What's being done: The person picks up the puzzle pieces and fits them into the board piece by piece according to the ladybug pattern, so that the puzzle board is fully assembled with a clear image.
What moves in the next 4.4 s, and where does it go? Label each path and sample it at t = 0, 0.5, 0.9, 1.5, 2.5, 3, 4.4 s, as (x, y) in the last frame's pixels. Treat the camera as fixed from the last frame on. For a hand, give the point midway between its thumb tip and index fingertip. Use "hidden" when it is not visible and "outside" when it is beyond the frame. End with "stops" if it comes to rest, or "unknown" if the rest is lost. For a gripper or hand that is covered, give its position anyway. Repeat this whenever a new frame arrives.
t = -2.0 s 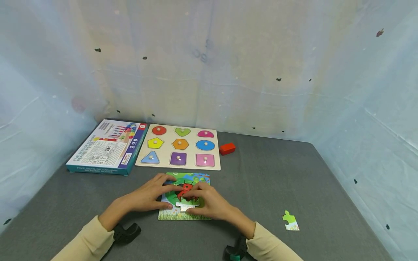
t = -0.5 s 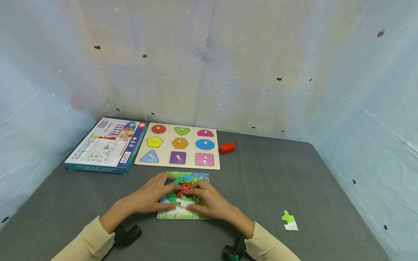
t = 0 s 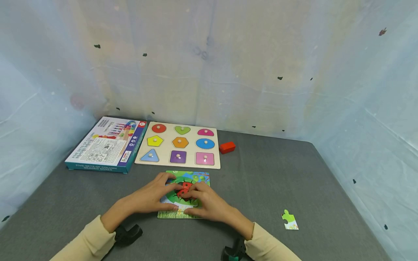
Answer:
right hand: (180, 207) (180, 211) (180, 210) (180, 207) (181, 205) (181, 205) (238, 196)

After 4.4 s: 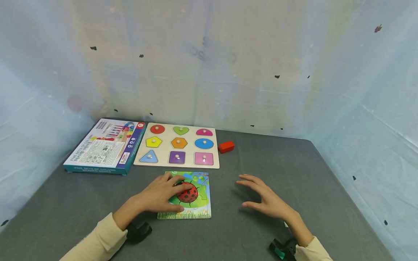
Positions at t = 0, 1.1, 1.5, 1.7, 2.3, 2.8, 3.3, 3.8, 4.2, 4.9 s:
green and white jigsaw corner piece: (290, 218) (290, 218) (289, 217) (289, 216) (280, 210) (253, 202) (220, 200) (203, 203) stops
right hand: (237, 196) (285, 215) (284, 217) (285, 215) (276, 211) (249, 203) (215, 201) (198, 206) stops

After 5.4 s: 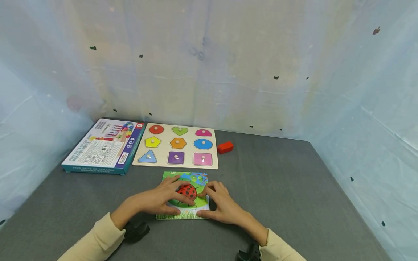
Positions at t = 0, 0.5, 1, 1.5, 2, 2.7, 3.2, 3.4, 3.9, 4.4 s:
right hand: (194, 207) (194, 207) (192, 199) (192, 198) unknown

